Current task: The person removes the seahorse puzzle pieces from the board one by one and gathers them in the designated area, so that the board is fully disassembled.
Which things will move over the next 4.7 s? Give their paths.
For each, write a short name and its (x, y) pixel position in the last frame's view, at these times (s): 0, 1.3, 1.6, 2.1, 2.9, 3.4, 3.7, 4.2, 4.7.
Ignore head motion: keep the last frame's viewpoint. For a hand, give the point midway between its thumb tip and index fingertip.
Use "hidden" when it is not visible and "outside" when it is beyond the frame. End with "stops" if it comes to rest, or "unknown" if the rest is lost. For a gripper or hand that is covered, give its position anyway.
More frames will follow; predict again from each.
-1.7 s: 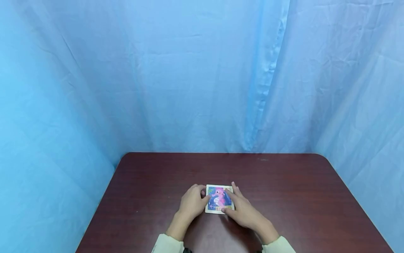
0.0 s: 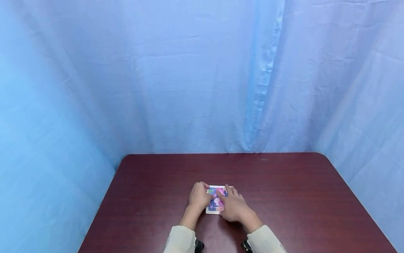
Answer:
blue-green corner puzzle piece: (213, 191) (195, 190) (182, 190) (175, 192) stops
left hand: (214, 191) (196, 186) (184, 186) (175, 187) (209, 188) (217, 191) stops

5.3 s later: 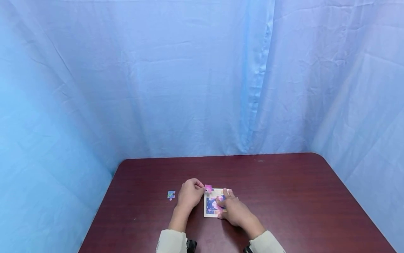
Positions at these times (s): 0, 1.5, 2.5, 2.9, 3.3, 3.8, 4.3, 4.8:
pink seahorse head puzzle piece: (208, 188) (180, 194) stops
left hand: (206, 188) (177, 192) (211, 198) (212, 199) (212, 199) (211, 200) (212, 202) (211, 203)

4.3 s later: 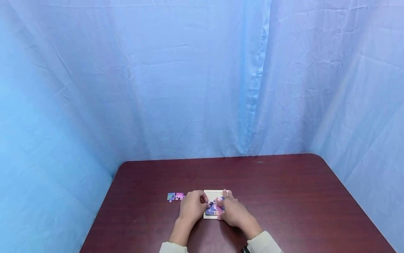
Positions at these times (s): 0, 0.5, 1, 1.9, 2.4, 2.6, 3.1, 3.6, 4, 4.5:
blue edge puzzle piece with white tab: (210, 204) (210, 206) (210, 206) (211, 205) (212, 205) (211, 205) (203, 193) (185, 191) (172, 199) (169, 206)
left hand: (211, 203) (211, 204) (210, 204) (214, 204) (214, 204) (214, 205) (207, 194) (189, 191) (177, 196) (172, 202)

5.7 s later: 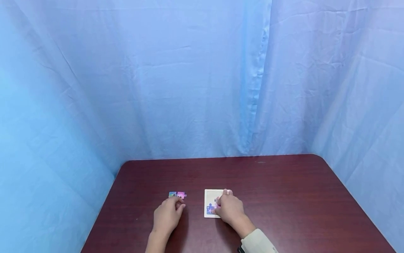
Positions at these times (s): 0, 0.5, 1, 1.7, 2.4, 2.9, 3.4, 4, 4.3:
blue-purple corner puzzle piece: (210, 210) (210, 210) (210, 210) (212, 210) (212, 209) (208, 205) (190, 209) (167, 219) (167, 220)
left hand: (187, 203) (204, 207) (214, 206) (213, 207) (212, 206) (210, 203) (196, 205) (173, 213) (171, 214)

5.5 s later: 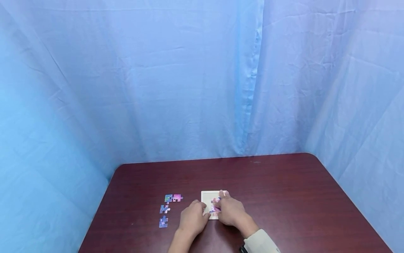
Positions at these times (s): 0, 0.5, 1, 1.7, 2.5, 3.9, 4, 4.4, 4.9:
light pink seahorse tail puzzle piece: (215, 212) (216, 213) (217, 212) (217, 212) (212, 210) (177, 226) (177, 226) hidden hidden
left hand: (211, 212) (213, 215) (218, 213) (216, 211) (211, 211) (174, 223) (175, 222) (190, 219) (205, 216)
right hand: (220, 207) (220, 206) (219, 206) (223, 205) (223, 205) (223, 205) (223, 205) (226, 209) (228, 210)

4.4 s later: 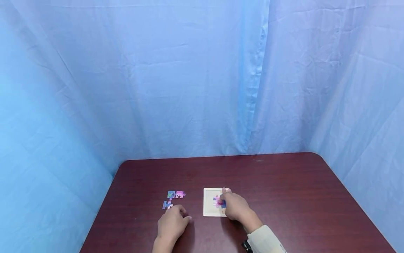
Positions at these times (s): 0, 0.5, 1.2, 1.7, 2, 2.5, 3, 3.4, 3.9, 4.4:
pink seahorse body puzzle piece: (218, 202) (218, 202) (219, 201) (218, 201) (218, 201) (214, 201) (204, 201) (194, 206) (181, 206) (180, 208)
left hand: (192, 215) (207, 214) (217, 206) (217, 207) (218, 205) (215, 204) (205, 206) (196, 209) (182, 208) (179, 207)

